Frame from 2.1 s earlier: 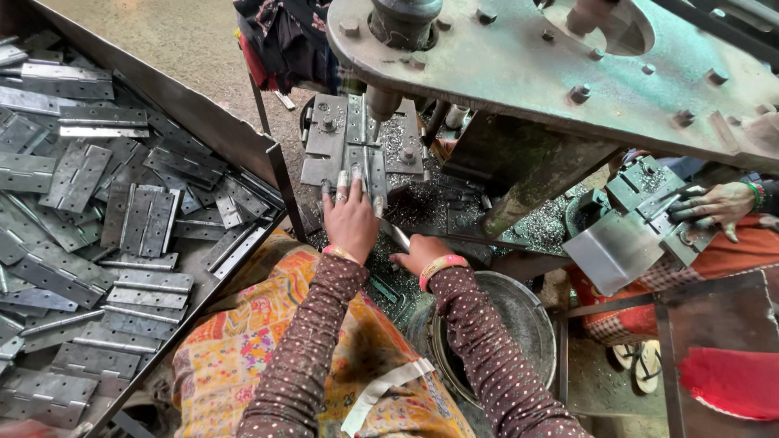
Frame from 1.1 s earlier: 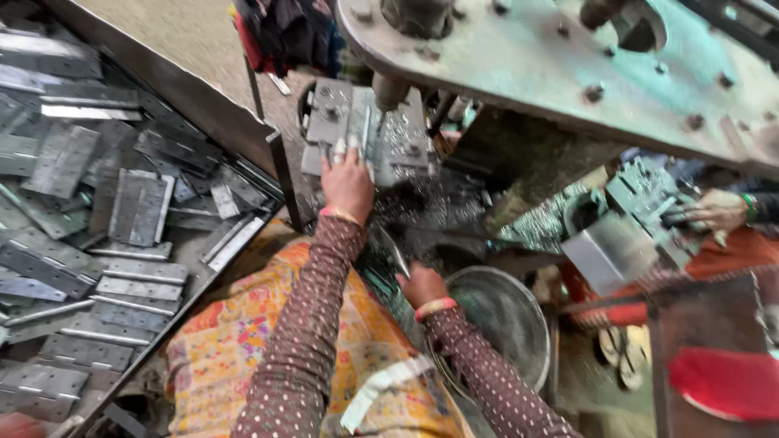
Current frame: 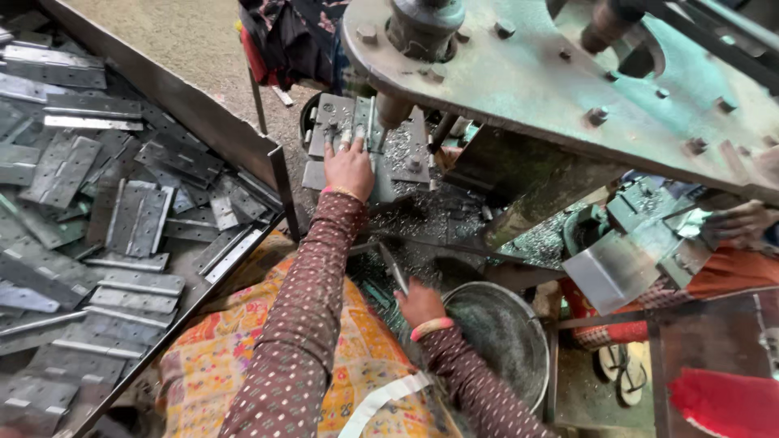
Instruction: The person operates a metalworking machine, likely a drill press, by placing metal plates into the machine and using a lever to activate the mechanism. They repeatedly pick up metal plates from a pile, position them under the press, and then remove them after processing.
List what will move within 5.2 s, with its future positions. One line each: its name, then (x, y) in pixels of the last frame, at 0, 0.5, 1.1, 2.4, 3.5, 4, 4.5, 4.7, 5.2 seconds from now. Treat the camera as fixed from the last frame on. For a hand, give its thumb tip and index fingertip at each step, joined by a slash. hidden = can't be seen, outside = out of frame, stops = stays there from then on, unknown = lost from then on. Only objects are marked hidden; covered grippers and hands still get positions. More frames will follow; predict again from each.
metal lever handle: (392, 266) (406, 246) (399, 248) (394, 257) (407, 264) (406, 251) (405, 248) (413, 253) (401, 254)
steel hinge with holes: (369, 124) (377, 199) (360, 172) (365, 156) (368, 124) stops
steel hinge with holes: (139, 219) (139, 219) (139, 219) (139, 219) (139, 219) (137, 224) (147, 223) (133, 228) (339, 185)
left hand: (365, 159)/(366, 161) (372, 225)/(369, 204) (357, 187)/(345, 162) (365, 193)/(358, 179) (334, 186)/(333, 176) (171, 253)/(113, 232) (147, 251)/(133, 239) (130, 247)/(117, 241) (328, 198)/(315, 190)
right hand: (392, 290)/(409, 285) (417, 232)/(438, 226) (416, 236)/(436, 231) (398, 283)/(416, 275) (405, 289)/(425, 285) (410, 275)/(431, 276) (408, 274)/(430, 277) (411, 277)/(432, 275) (402, 278)/(423, 274)

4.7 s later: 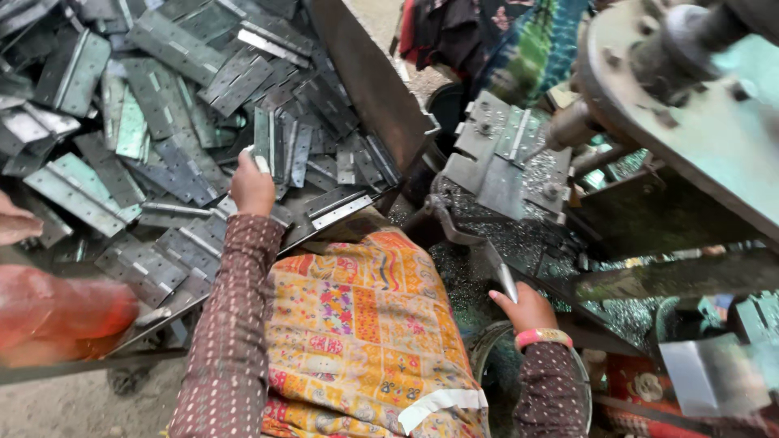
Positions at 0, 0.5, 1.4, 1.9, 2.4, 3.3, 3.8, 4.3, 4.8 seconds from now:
metal lever handle: (500, 269) (487, 265) (475, 279) (474, 276) (475, 273) (485, 258) (497, 254) (495, 257) (498, 261)
steel hinge with holes: (268, 144) (474, 180) (511, 175) (511, 161) (518, 148) (509, 165) (520, 196) (543, 185) (495, 177)
left hand: (260, 159)/(251, 149) (458, 186)/(446, 174) (492, 196)/(486, 186) (491, 189)/(488, 178) (500, 181)/(499, 171) (493, 193)/(483, 190) (489, 220)/(503, 185) (532, 176)/(521, 170) (492, 196)/(466, 166)
right hand: (492, 290)/(510, 297) (480, 288)/(500, 292) (470, 302)/(484, 307) (468, 301)/(487, 308) (469, 301)/(483, 304) (480, 280)/(500, 288) (507, 267)/(520, 269) stops

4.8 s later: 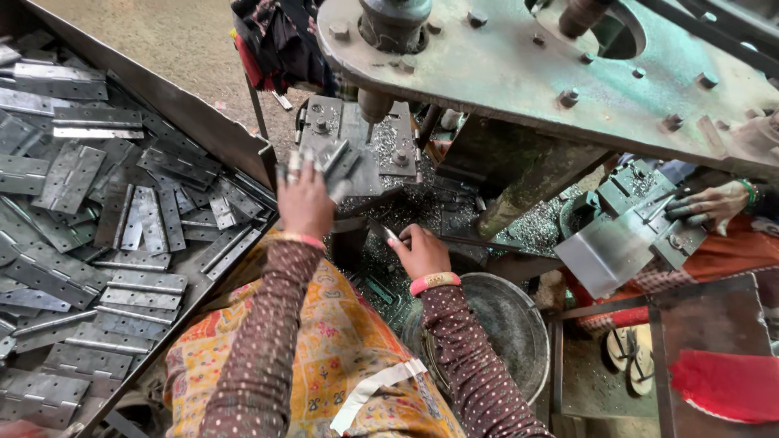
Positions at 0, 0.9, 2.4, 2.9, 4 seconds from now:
steel hinge with holes: (332, 164) (344, 168) (353, 135) (354, 131) (356, 121)
steel hinge with holes: (162, 219) (162, 219) (162, 219) (162, 219) (126, 212)
left hand: (348, 181)/(318, 164) (381, 276)/(377, 242) (355, 172)/(353, 172) (350, 176)/(351, 179) (159, 197)/(108, 186)
right hand: (391, 239)/(406, 237) (400, 271)/(407, 265) (390, 270)/(407, 261) (388, 269)/(407, 263) (399, 260)/(421, 259)

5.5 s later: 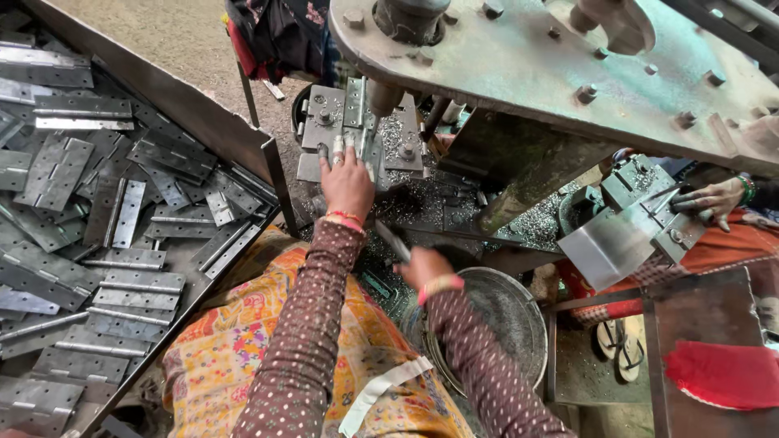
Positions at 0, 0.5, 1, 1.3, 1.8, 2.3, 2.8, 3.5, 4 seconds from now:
metal lever handle: (392, 241) (388, 234) (386, 230) (385, 255) (390, 253) (388, 230) (390, 235) (386, 239) (384, 230)
steel hinge with holes: (362, 158) (356, 153) (356, 125) (359, 127) (357, 110) (361, 167) (335, 177) (355, 157) (353, 144)
left hand: (363, 169)/(356, 164) (356, 170)/(350, 163) (355, 163)/(354, 159) (356, 173)/(354, 171) (352, 145)/(353, 148) (361, 206)/(357, 196) (364, 168)/(362, 155) (352, 178)/(349, 169) (350, 167)/(348, 161)
right hand: (395, 268)/(412, 268) (393, 260)/(414, 256) (391, 265)/(410, 262) (387, 279)/(403, 278) (393, 282)/(406, 281) (397, 216)/(417, 210) (406, 218)/(426, 213) (385, 265)/(409, 240) (395, 260)/(410, 249)

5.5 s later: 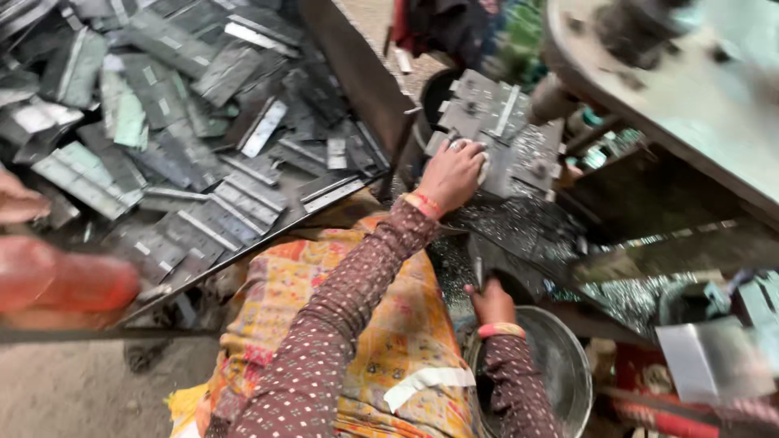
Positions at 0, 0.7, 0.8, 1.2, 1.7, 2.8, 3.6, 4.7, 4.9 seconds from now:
metal lever handle: (476, 260) (492, 253) (493, 254) (481, 253) (479, 247) (476, 254) (468, 267) (491, 248) (493, 252)
steel hinge with holes: (256, 125) (252, 123) (271, 111) (424, 121) (487, 179) (498, 150) (512, 122) (471, 164) (481, 165)
left hand: (474, 171)/(473, 164) (251, 130)/(253, 107) (262, 125)/(264, 109) (402, 110)/(403, 94) (488, 201)/(474, 190) (483, 173)/(482, 165) (493, 152)/(488, 156) (485, 186)/(490, 166) (475, 194)/(475, 165)
right hand: (468, 286)/(487, 287) (486, 280)/(502, 283) (487, 282)/(503, 284) (474, 279)/(494, 282) (471, 276)/(494, 275) (468, 286)/(489, 283) (462, 292)/(479, 294) (519, 243)/(539, 245) (512, 247)/(534, 247)

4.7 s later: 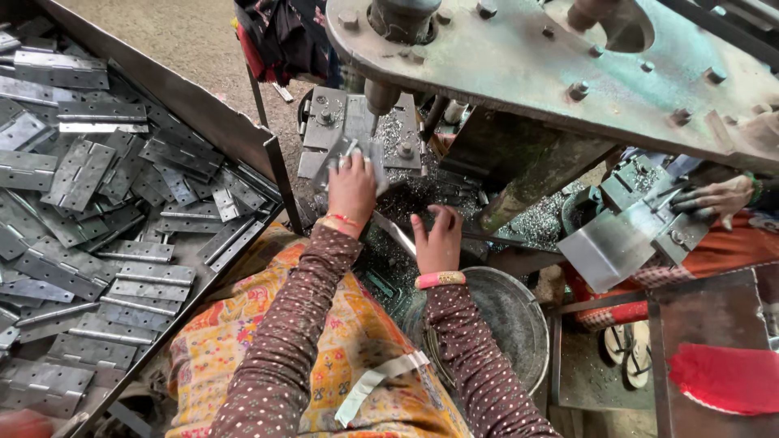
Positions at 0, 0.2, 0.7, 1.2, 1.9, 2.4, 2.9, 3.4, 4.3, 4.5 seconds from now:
metal lever handle: (393, 231) (396, 235) (388, 252) (389, 255) (391, 250) (396, 253) (407, 243) (409, 243) (398, 238) (394, 234)
steel hinge with holes: (347, 164) (355, 162) (361, 155) (360, 139) (363, 125) (359, 114) (369, 115) stops
steel hinge with holes: (78, 174) (78, 174) (78, 174) (78, 174) (78, 174) (78, 174) (75, 170) (152, 186) (338, 164) (334, 138)
left hand: (367, 179)/(363, 159) (360, 190)/(349, 165) (357, 185)/(354, 175) (358, 170)/(353, 158) (362, 171)/(361, 169) (363, 158)/(362, 158) (87, 186)/(66, 166) (126, 212)/(95, 195) (332, 189)/(340, 170) (332, 183)/(335, 167)
right hand: (413, 217)/(433, 211) (409, 223)/(429, 215) (389, 276)/(406, 261) (393, 282)/(408, 277) (391, 279)/(408, 273) (398, 279)/(416, 280) (409, 269)/(427, 266) (409, 267)/(429, 263) (397, 262)/(419, 257) (397, 262)/(419, 257)

